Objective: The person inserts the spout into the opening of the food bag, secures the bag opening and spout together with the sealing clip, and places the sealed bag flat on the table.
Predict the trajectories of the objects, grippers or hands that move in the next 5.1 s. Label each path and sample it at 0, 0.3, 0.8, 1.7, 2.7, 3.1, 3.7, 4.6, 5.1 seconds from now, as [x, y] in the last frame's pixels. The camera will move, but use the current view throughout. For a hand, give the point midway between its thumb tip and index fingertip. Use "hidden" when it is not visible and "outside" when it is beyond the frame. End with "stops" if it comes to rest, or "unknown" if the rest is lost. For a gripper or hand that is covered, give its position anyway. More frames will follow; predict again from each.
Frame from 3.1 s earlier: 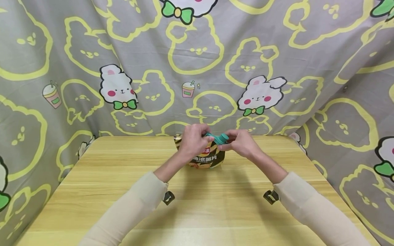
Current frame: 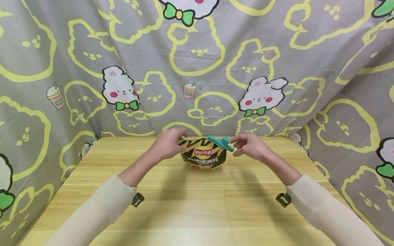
black and yellow chip bag: [203, 153] [203, 153] [203, 153] [202, 153] [202, 151] [202, 148] [203, 153] [204, 163] [204, 164]
teal sealing clip with spout: [222, 143] [222, 143] [222, 143] [222, 143] [221, 137] [220, 131] [219, 133] [218, 147] [216, 149]
left hand: [187, 143] [174, 144] [175, 151] [183, 162] [185, 158] [184, 157] [184, 158] [186, 164] [185, 165]
right hand: [232, 149] [235, 152] [233, 156] [223, 161] [221, 159] [222, 158] [224, 159] [226, 163] [226, 162]

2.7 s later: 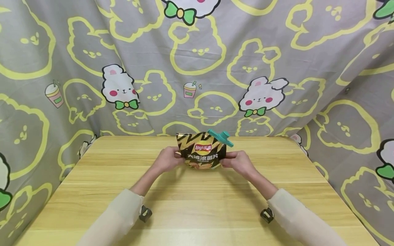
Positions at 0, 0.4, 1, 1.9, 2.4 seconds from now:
black and yellow chip bag: [202, 151] [202, 148] [204, 153] [204, 163] [204, 164]
teal sealing clip with spout: [222, 137] [220, 131] [220, 133] [219, 147] [217, 149]

